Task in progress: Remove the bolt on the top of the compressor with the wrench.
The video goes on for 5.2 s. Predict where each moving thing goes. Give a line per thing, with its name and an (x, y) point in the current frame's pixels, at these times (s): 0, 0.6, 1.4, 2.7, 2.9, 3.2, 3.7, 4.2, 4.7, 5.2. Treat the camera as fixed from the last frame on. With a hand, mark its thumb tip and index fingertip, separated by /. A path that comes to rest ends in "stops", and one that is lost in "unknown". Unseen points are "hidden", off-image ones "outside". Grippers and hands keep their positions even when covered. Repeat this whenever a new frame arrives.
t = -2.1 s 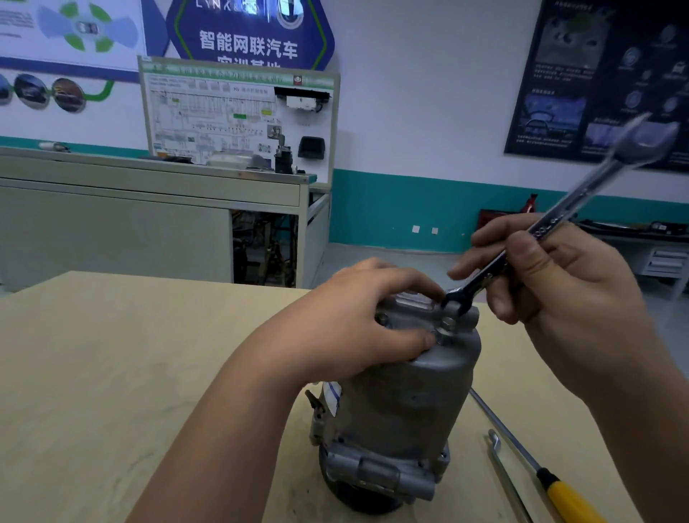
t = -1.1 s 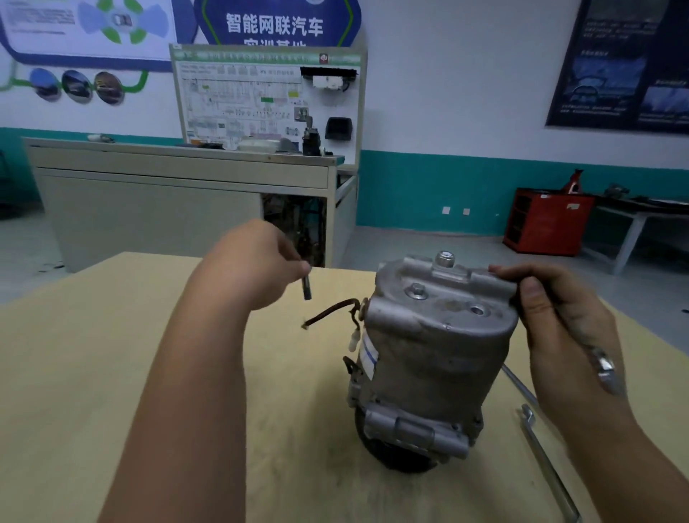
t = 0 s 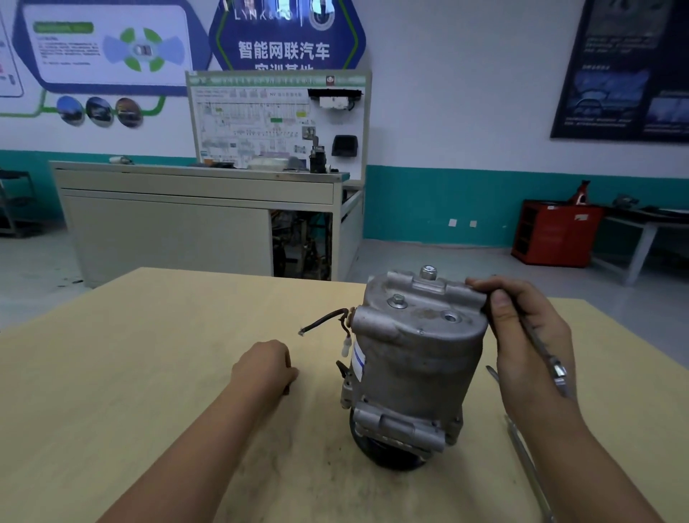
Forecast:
silver open-end wrench: (538, 345) (547, 344) (530, 226) (488, 211) (483, 214) (467, 210) (439, 207) (427, 207) (449, 209) (462, 206)
grey metal compressor: (411, 369) (411, 369) (431, 368) (422, 366) stops
steel hex bolt: (287, 385) (301, 380) (301, 380) (301, 380) (301, 380) (301, 380) (301, 380) (301, 380) hidden hidden
steel hex bolt: (397, 301) (397, 301) (397, 301) (417, 306) stops
left hand: (289, 368)/(286, 374) (352, 263)/(375, 257) (442, 326)/(415, 264) (429, 278)/(441, 271) (428, 281)/(438, 274) (431, 274)/(443, 266) (433, 277)/(434, 289) (437, 286)/(410, 292) (439, 290)/(447, 279) (441, 282)/(435, 282)
right hand: (498, 291)/(475, 283) (493, 291)/(472, 285) (464, 228)/(462, 200) (448, 213)/(458, 221) (443, 213)/(456, 223) (446, 218)/(435, 229) (427, 220)/(408, 226) (412, 233)/(403, 233) (429, 233)/(413, 250) (444, 216)/(417, 239)

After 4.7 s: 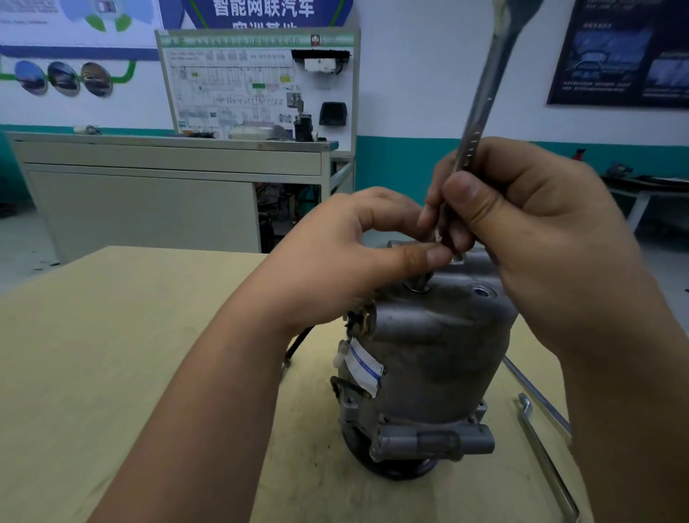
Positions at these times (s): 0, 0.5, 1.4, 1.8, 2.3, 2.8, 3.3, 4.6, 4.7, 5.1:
silver open-end wrench: (472, 138) (491, 135) (484, 138) (452, 154) (447, 130) (520, 124) (510, 130) (479, 120) (488, 124) (506, 140)
left hand: (452, 258)/(462, 244) (454, 247)/(446, 248) (456, 238)/(441, 247) (456, 236)/(419, 257) (457, 243)/(410, 250) (445, 251)/(453, 242) (442, 250)/(423, 265) (455, 250)/(461, 239) (447, 246)/(458, 242) (458, 257)/(424, 260)
right hand: (440, 178)/(419, 202) (462, 153)/(424, 188) (452, 156)/(438, 128) (434, 172)/(430, 152) (407, 164)/(407, 196) (473, 154)/(436, 211) (474, 129)/(462, 142) (430, 179)/(412, 214) (434, 178)/(422, 219) (440, 163)/(437, 193)

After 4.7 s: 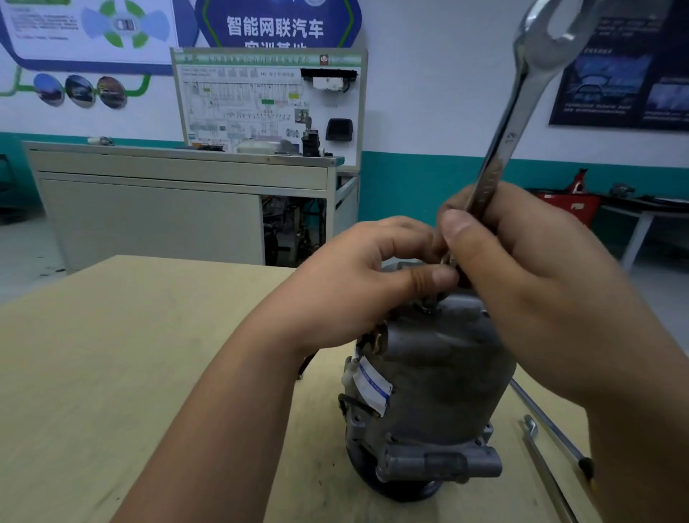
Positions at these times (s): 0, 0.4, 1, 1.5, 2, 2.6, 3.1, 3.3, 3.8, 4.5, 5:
silver open-end wrench: (497, 162) (514, 175) (519, 175) (498, 183) (436, 192) (343, 176) (394, 165) (413, 142) (539, 142) (541, 161) (534, 165)
grey metal compressor: (431, 383) (426, 382) (420, 385) (414, 383) (397, 382) (384, 384) (375, 388) (385, 383) (430, 376) stops
steel hex bolt: (427, 306) (419, 303) (409, 308) (401, 305) (378, 307) (383, 307) (388, 302) (384, 301) (438, 305) (428, 301) (427, 300)
left hand: (456, 271)/(467, 266) (466, 282)/(434, 284) (469, 281)/(422, 284) (443, 258)/(439, 278) (409, 260)/(402, 283) (373, 279)/(379, 273) (374, 267)/(389, 262) (376, 264)/(399, 243) (429, 267)/(452, 269) (419, 263)/(447, 265) (428, 263)/(452, 267)
right hand: (446, 210)/(433, 246) (452, 195)/(447, 221) (434, 205)/(453, 196) (439, 196)/(445, 161) (402, 211)/(406, 181) (329, 208)/(322, 216) (381, 215)/(362, 236) (387, 173)/(368, 222) (564, 108)/(508, 126) (519, 153)/(505, 175) (506, 154)/(498, 177)

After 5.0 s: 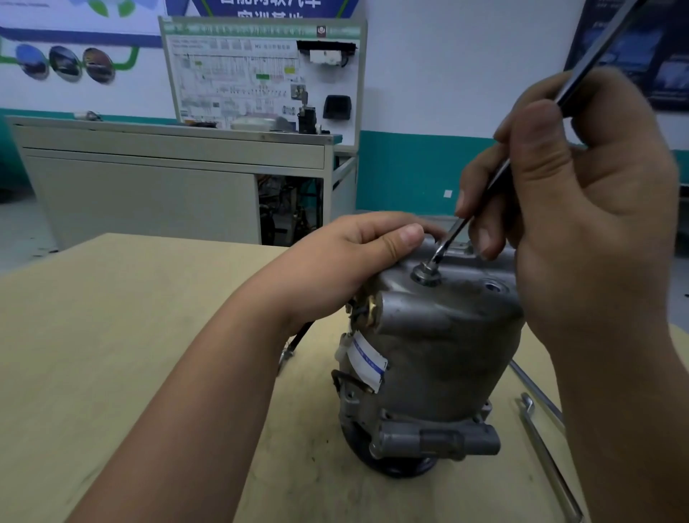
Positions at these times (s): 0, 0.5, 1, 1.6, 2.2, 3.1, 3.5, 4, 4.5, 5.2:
silver open-end wrench: (554, 108) (522, 133) (528, 129) (502, 134) (449, 127) (508, 123) (530, 122) (478, 118) (446, 116) (557, 141)
left hand: (428, 231)/(454, 237) (424, 232)/(455, 238) (416, 233)/(446, 239) (420, 233)/(451, 237) (426, 233)/(454, 230) (430, 228)/(451, 254) (423, 231)/(459, 221) (425, 230)/(454, 230) (435, 223)/(456, 256) (433, 222)/(463, 234)
right hand: (522, 98)/(512, 123) (531, 106)/(481, 147) (487, 123)/(461, 121) (441, 168)/(442, 183) (415, 175)/(419, 173) (430, 193)/(399, 210) (442, 188)/(430, 182) (416, 190)/(403, 188) (406, 195)/(390, 221) (434, 206)/(426, 160)

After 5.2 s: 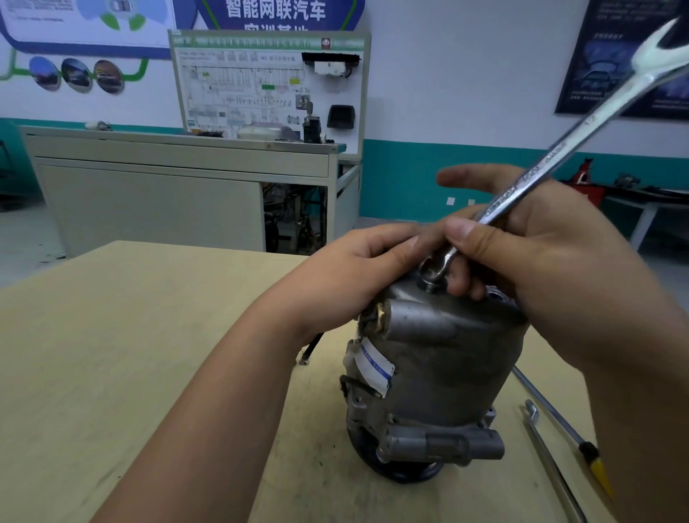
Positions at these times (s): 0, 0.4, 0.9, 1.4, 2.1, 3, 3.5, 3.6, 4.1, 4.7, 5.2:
silver open-end wrench: (554, 159) (555, 140) (535, 140) (479, 134) (460, 125) (535, 133) (514, 135) (512, 133) (490, 132) (465, 122) (565, 117)
left hand: (438, 233)/(467, 244) (432, 238)/(460, 245) (433, 239)/(463, 238) (431, 241)/(459, 247) (420, 225)/(458, 246) (422, 224)/(475, 228) (416, 232)/(462, 244) (414, 233)/(459, 242) (418, 230)/(468, 231) (420, 227)/(455, 248) (415, 232)/(457, 252)
right hand: (439, 218)/(432, 175) (452, 204)/(453, 208) (445, 213)/(448, 210) (420, 220)/(412, 185) (430, 214)/(416, 222) (447, 200)/(424, 179) (441, 201)/(420, 194) (438, 202)/(423, 182) (437, 198)/(434, 184) (442, 195)/(419, 215) (444, 184)/(431, 220)

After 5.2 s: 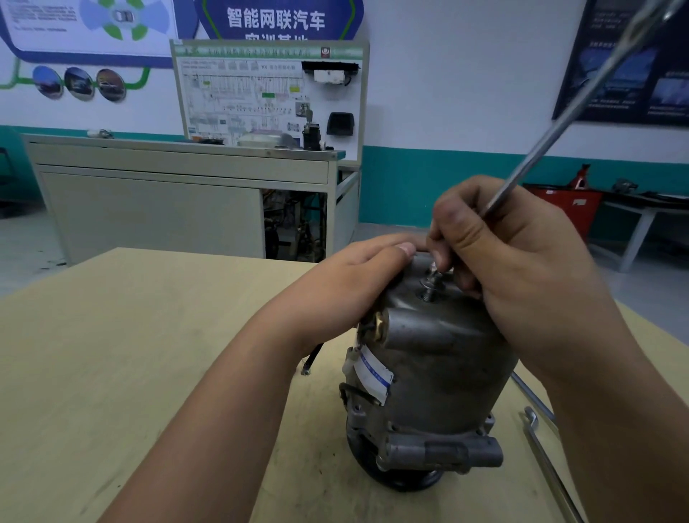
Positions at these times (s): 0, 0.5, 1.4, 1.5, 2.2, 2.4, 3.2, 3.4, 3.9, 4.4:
silver open-end wrench: (554, 135) (524, 164) (526, 155) (563, 134) (556, 141) (557, 136) (560, 145) (549, 164) (518, 143) (527, 157)
left hand: (413, 242)/(454, 261) (413, 241)/(461, 249) (416, 241)/(459, 257) (419, 241)/(464, 250) (418, 240)/(466, 249) (415, 242)/(457, 258) (409, 268)/(438, 262) (418, 270)/(441, 262) (423, 298)/(445, 268) (427, 297)/(445, 268)
right hand: (439, 198)/(427, 231) (445, 204)/(456, 217) (453, 206)/(438, 219) (478, 191)/(468, 201) (493, 192)/(462, 205) (488, 196)/(456, 211) (473, 207)/(451, 203) (482, 205)/(456, 195) (458, 201)/(448, 208) (464, 184)/(438, 177)

